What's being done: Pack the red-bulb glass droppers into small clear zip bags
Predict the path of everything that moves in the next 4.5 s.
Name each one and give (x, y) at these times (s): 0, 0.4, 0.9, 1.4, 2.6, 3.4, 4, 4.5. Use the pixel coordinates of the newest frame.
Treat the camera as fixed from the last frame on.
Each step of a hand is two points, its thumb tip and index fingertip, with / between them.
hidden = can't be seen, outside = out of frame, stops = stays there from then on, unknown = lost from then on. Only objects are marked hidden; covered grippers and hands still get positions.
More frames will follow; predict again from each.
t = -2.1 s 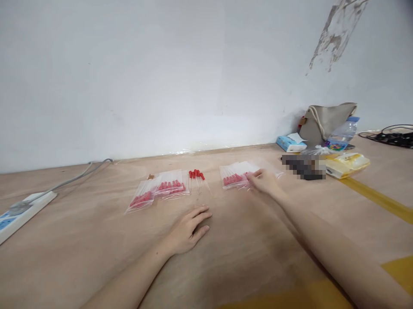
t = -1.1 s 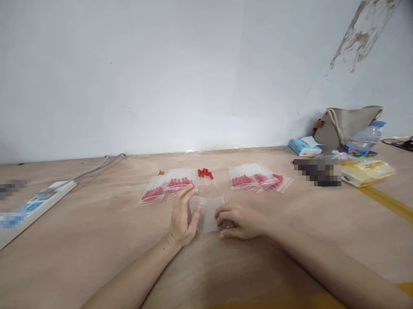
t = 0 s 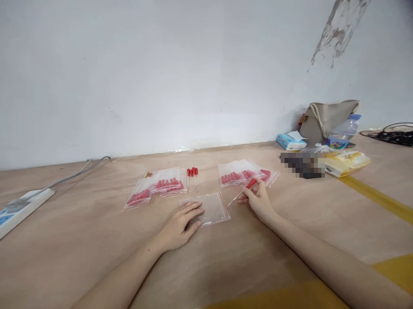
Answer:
red-bulb glass dropper: (243, 192) (237, 192) (224, 204) (224, 207) (220, 218) stops
red-bulb glass dropper: (197, 179) (197, 179) (197, 179) (197, 179) (197, 179) (218, 177) (247, 189) (229, 206)
right hand: (242, 187)/(251, 178) (236, 188)/(244, 179) (233, 204)/(234, 200) (233, 207)/(234, 206) (212, 184)/(213, 184) (217, 177)/(219, 174) (243, 188)/(253, 179) (236, 205)/(239, 203)

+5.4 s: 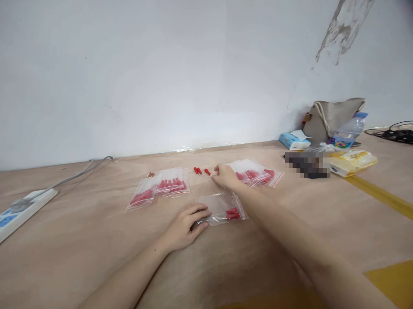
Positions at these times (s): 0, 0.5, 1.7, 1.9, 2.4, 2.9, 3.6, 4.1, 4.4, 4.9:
clear zip bag: (221, 208) (222, 208) (221, 207) (220, 208) (221, 207) (220, 207) (219, 206) (220, 207) (211, 211) (222, 208)
red-bulb glass dropper: (211, 176) (245, 174) (222, 210) stops
red-bulb glass dropper: (203, 175) (203, 175) (203, 175) (203, 175) (234, 170) (245, 189) (222, 204) stops
red-bulb glass dropper: (199, 175) (199, 175) (199, 175) (199, 175) (199, 175) (199, 175) (199, 175) (199, 175) (198, 173) (258, 176)
left hand: (206, 224)/(214, 214) (206, 224)/(213, 214) (206, 223)/(213, 211) (207, 224)/(214, 212) (207, 224)/(214, 212) (206, 223)/(213, 210) (206, 223)/(212, 205) (206, 223)/(213, 209) (206, 224)/(211, 210) (205, 224)/(215, 210)
right hand: (215, 177)/(215, 173) (243, 170)/(249, 158) (230, 185)/(227, 186) (209, 176)/(209, 171) (231, 172)/(237, 154) (246, 186)/(251, 180) (235, 194)/(234, 193) (219, 183)/(218, 182) (196, 178)/(199, 171) (253, 175)/(262, 163)

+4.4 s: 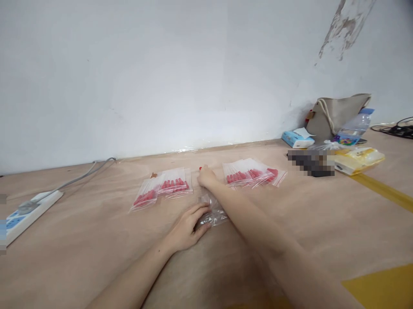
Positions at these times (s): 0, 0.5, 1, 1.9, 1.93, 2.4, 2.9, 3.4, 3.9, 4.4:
clear zip bag: (214, 211) (225, 208) (225, 209) (226, 210) (226, 211) (219, 206) (213, 184) (212, 181) stops
red-bulb glass dropper: (201, 173) (261, 175) (248, 191) (225, 204) (225, 204) hidden hidden hidden hidden hidden
left hand: (209, 224)/(214, 209) (208, 224)/(218, 210) (207, 223)/(215, 208) (207, 223)/(214, 205) (206, 223)/(214, 208) (215, 224)/(214, 209) (210, 202)/(210, 187) (203, 198)/(209, 194) (203, 196)/(205, 196) (202, 193)/(205, 193)
right hand: (198, 178)/(201, 171) (256, 175)/(265, 162) (257, 185)/(258, 184) (241, 197)/(242, 192) (241, 198)/(241, 193) (252, 217)/(252, 215) (230, 198)/(225, 194) (228, 191)/(226, 194) (230, 193)/(229, 189) (226, 185)/(225, 187)

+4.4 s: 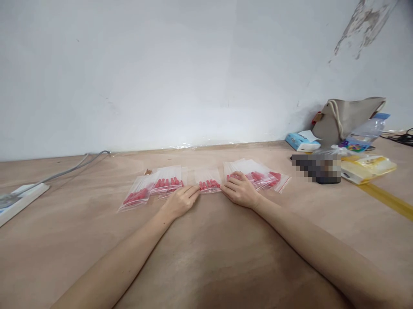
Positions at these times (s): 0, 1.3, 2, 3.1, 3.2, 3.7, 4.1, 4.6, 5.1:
clear zip bag: (208, 180) (206, 181) (203, 180) (194, 182) stops
zip bag of red droppers: (233, 172) (233, 172) (232, 174) (219, 181) stops
left hand: (199, 194)/(201, 193) (195, 192)/(198, 194) (196, 195)/(196, 187) (210, 197)/(215, 196) (212, 197)/(215, 197) (207, 193)/(211, 194) (209, 194)/(211, 194) (209, 195)/(211, 195) (211, 196)/(215, 195)
right hand: (224, 186)/(223, 188) (211, 189)/(212, 190) (227, 191)/(229, 184) (237, 194)/(238, 195) (236, 193)/(236, 195) (237, 192)/(238, 195) (231, 194)/(232, 194) (221, 192)/(222, 195) (235, 194)/(241, 194)

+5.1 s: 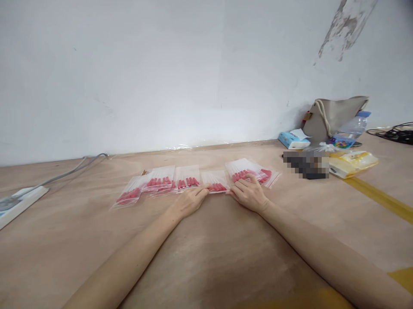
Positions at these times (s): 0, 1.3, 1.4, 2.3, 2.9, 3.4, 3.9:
zip bag of red droppers: (214, 182) (197, 176) stops
zip bag of red droppers: (238, 170) (223, 185) (222, 186) (222, 184) (223, 185) (223, 185) (219, 171)
left hand: (206, 194)/(210, 193) (215, 203)/(216, 200) (215, 202)/(216, 203) (217, 196)/(215, 199) (217, 197)/(213, 200) (217, 197)/(216, 199) (201, 192)/(203, 180)
right hand: (229, 191)/(235, 192) (227, 199)/(218, 198) (227, 201)/(218, 198) (223, 195)/(221, 197) (239, 190)/(241, 193) (228, 200)/(226, 187) (221, 177)/(214, 169)

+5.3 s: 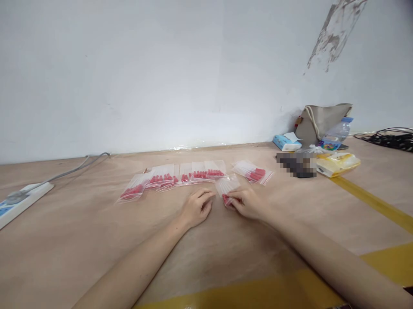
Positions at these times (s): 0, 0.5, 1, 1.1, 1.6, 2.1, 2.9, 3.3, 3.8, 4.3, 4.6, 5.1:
zip bag of red droppers: (228, 188) (221, 190) (219, 191) (219, 192) (219, 189) (219, 190) (222, 189) (238, 175) (230, 166) (226, 168) stops
zip bag of red droppers: (250, 171) (250, 171) (250, 171) (250, 171) (250, 171) (250, 171) (250, 171) (250, 171) (250, 171) (245, 169) (246, 168) (219, 183)
left hand: (210, 201)/(218, 195) (219, 207)/(224, 204) (208, 205)/(213, 205) (206, 205)/(212, 205) (208, 204)/(211, 203) (208, 204)/(211, 204) (219, 204)/(218, 193) (218, 170)/(217, 166) (210, 177)/(213, 178) (203, 188)/(204, 174) (205, 186)/(206, 174) (199, 186)/(190, 171)
right hand: (233, 198)/(225, 203) (225, 210)/(217, 198) (237, 200)/(234, 202) (237, 200)/(234, 202) (223, 201)/(220, 200) (219, 201)/(219, 204) (225, 202)/(217, 194) (249, 174)/(243, 174) (232, 167)/(227, 161) (249, 180)/(246, 170) (256, 174)/(251, 170) (232, 198)/(222, 188)

